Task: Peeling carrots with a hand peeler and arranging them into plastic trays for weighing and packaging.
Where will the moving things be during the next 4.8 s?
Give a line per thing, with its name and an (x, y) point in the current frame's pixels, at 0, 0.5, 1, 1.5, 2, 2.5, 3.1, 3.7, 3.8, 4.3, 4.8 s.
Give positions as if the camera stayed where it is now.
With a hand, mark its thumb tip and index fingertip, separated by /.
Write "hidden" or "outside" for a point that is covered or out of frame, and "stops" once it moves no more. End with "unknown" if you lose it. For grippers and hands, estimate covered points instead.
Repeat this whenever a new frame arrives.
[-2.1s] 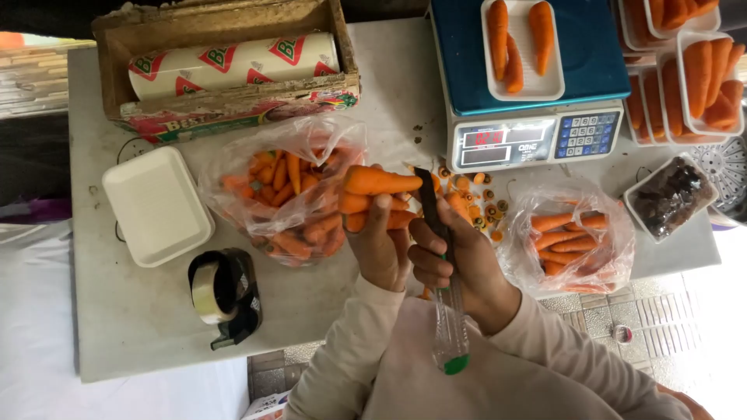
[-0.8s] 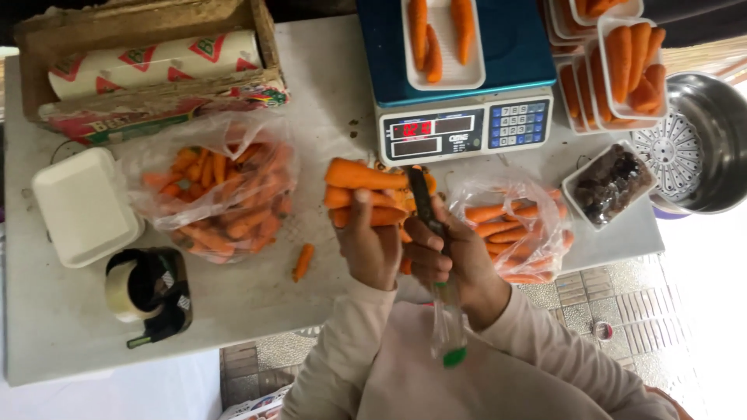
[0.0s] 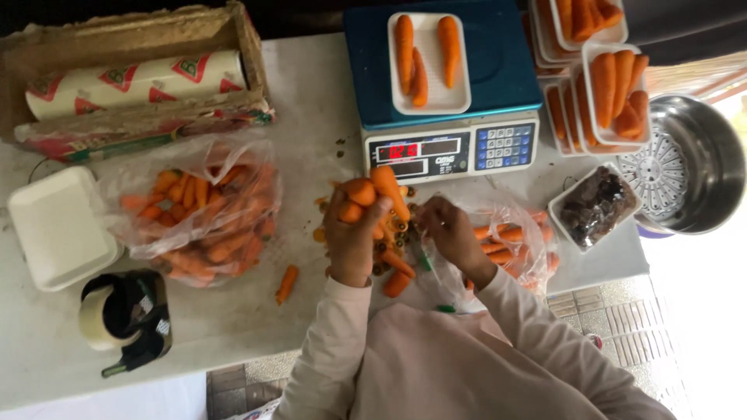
short tapered carrot: (390, 192) (449, 158) (435, 80) (431, 86) stops
small carrot: (361, 192) (400, 180) (380, 171) (381, 160) (422, 61) (431, 48) (439, 35) stops
medium carrot: (351, 212) (383, 197) (367, 187) (369, 177) (396, 65) (409, 28) outside (418, 7) (417, 9) (423, 47) (425, 58)
thick carrot: (448, 49) (448, 49) (448, 49) (448, 49) (448, 49) (448, 49) (448, 49) (448, 49) (448, 49) (450, 30) (451, 38)
left hand: (388, 195)/(364, 192) (426, 195)/(404, 171) (402, 179)/(383, 165) (401, 166)/(383, 157) (434, 52)/(408, 39) (435, 25)/(429, 18) outside (424, 12)/outside (424, 14)/outside (421, 20)/(412, 18) (423, 20)/(423, 11)
right hand: (427, 211)/(421, 214) (443, 170)/(442, 141) (439, 100)/(433, 84) (426, 104)/(437, 77) (459, 89)/(460, 76) (460, 84)/(458, 67) (460, 81)/(456, 62) (452, 70)/(450, 47) (448, 69)/(447, 49) (443, 37)/(446, 6) (436, 42)/(443, 28)

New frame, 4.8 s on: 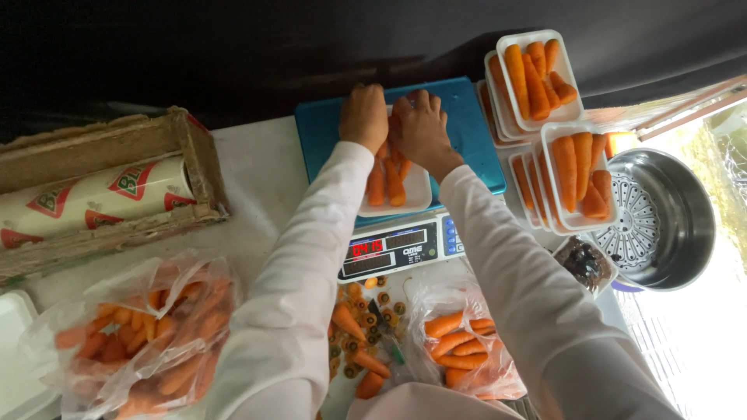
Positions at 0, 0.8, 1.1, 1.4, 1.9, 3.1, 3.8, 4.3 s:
medium carrot: (383, 146) (378, 131) stops
slim carrot: (371, 363) (371, 363) (371, 363) (371, 363) (371, 363) (367, 343) (370, 370) (370, 370)
left hand: (377, 111)/(377, 101) (384, 149)/(381, 117) (386, 146)/(382, 116) (382, 146)/(372, 121) (283, 385)/(284, 376) (359, 302)/(357, 291) (410, 198)/(389, 195) (402, 196)/(387, 211)
right hand: (392, 130)/(398, 115) (408, 145)/(421, 91) (403, 145)/(422, 100) (419, 149)/(442, 115) (371, 332)/(375, 332) (383, 338)/(380, 326) (413, 133)/(427, 114) (405, 132)/(422, 116)

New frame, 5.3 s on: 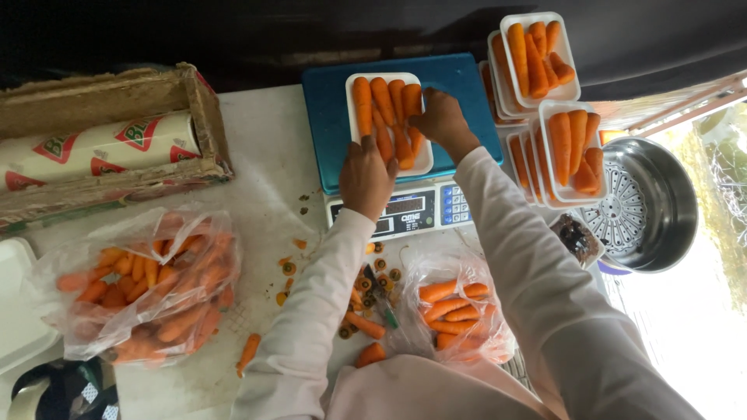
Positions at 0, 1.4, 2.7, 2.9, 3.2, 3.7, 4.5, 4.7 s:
medium carrot: (382, 100) (382, 100) (429, 33) (439, 18) (430, 98) (434, 112) (439, 132) (441, 137)
left hand: (394, 159)/(375, 148) (197, 239)/(184, 274) (186, 240)/(177, 275) (187, 238)/(177, 275) (188, 240)/(176, 279) (190, 240)/(178, 275) (202, 230)/(193, 265) (230, 216)/(219, 249)
right hand: (407, 122)/(422, 98) (417, 82)/(425, 88) unknown

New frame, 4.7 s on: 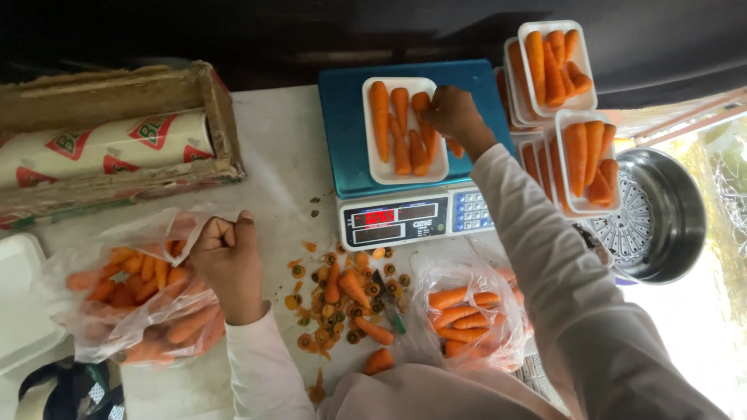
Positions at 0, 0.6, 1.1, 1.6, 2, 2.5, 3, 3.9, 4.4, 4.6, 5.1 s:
white foam tray: (405, 131) (405, 131) (405, 131) (405, 123) (434, 108) (558, 54) (562, 61) (569, 58) stops
medium carrot: (454, 142) (461, 146) (487, 158) (462, 161) (491, 155) (611, 101) (611, 111) (648, 145) (617, 114) (620, 106) (475, 207)
thick carrot: (424, 121) (584, 46) (584, 46) (584, 46) (584, 46) (584, 46) (584, 46) (584, 46) (584, 46) (584, 46) hidden
left hand: (242, 218)/(231, 252) (248, 216)/(234, 253) (242, 222)/(226, 266) (357, 136)/(349, 126) (398, 122)/(394, 106) (518, 69)/(516, 56) (533, 76)/(521, 62) (371, 203)/(358, 190) (267, 298)/(255, 293) (257, 306)/(254, 306) outside
right hand: (420, 114)/(435, 109) (431, 100)/(444, 102) (463, 106)/(469, 120) (442, 125)/(440, 126) (471, 117)/(469, 109) (596, 70)/(594, 54) (599, 71)/(592, 69) (638, 99)/(634, 101) (621, 58)/(600, 80) (623, 63)/(608, 68) (462, 154)/(452, 166)

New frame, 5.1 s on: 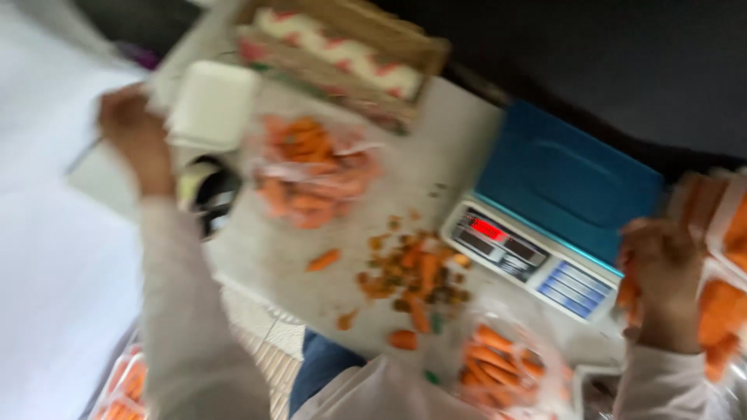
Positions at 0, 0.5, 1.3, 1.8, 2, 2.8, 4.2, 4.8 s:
utility knife with clear and green handle: (435, 324) (435, 324) (435, 324) (435, 324) (435, 324) (435, 324) (471, 318) (448, 349)
white foam tray: (214, 105) (259, 107) (555, 129) (574, 197) stops
medium carrot: (628, 289) (496, 275) (550, 317) (430, 291) (420, 289) stops
long carrot: hidden hidden hidden hidden hidden (513, 338) (407, 280) (408, 273)
left hand: (146, 112)/(134, 105) (209, 124)/(200, 121) (492, 156)/(483, 149) (519, 203)/(505, 187) (459, 241)/(452, 228) (409, 326)/(403, 322) (393, 252)/(414, 254) (413, 277)/(388, 260)
right hand: (645, 243)/(627, 246) (496, 225)/(485, 234) (568, 294)/(561, 287) (418, 293)/(432, 276) (445, 300)/(457, 288) (519, 351)/(521, 331) (467, 308)/(478, 291) (468, 314)/(449, 291)

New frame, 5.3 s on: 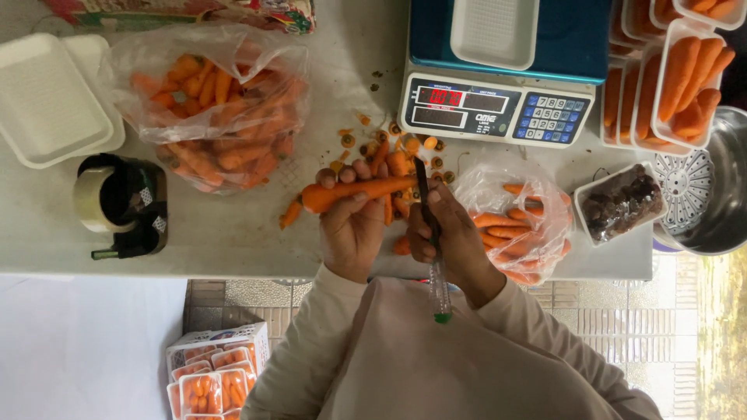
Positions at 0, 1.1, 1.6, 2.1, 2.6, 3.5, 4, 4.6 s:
utility knife with clear and green handle: (432, 240) (400, 224) (410, 202) (427, 195) (421, 193) (429, 222) stops
long carrot: (356, 191) (374, 203) (390, 210) (412, 134) outside (463, 13) stops
slim carrot: (410, 212) (410, 212) (410, 212) (410, 212) (410, 212) (378, 191) (331, 188) (370, 155)
stubby cone-shaped carrot: (398, 163) (398, 163) (398, 163) (398, 163) (398, 163) (398, 163) (396, 164) (394, 182)
left hand: (365, 193)/(330, 188) (391, 211)/(380, 179) (406, 219)/(396, 199) (420, 107)/(412, 92) outside (379, 207)/(372, 174) (358, 185)/(350, 190) (382, 157)/(368, 158)
right hand: (432, 194)/(412, 186) (404, 235)/(383, 190) (418, 212)/(398, 187) (426, 202)/(431, 172) (422, 202)/(432, 172) (417, 187)/(411, 172) (394, 169)/(402, 151) (391, 189)/(396, 167)

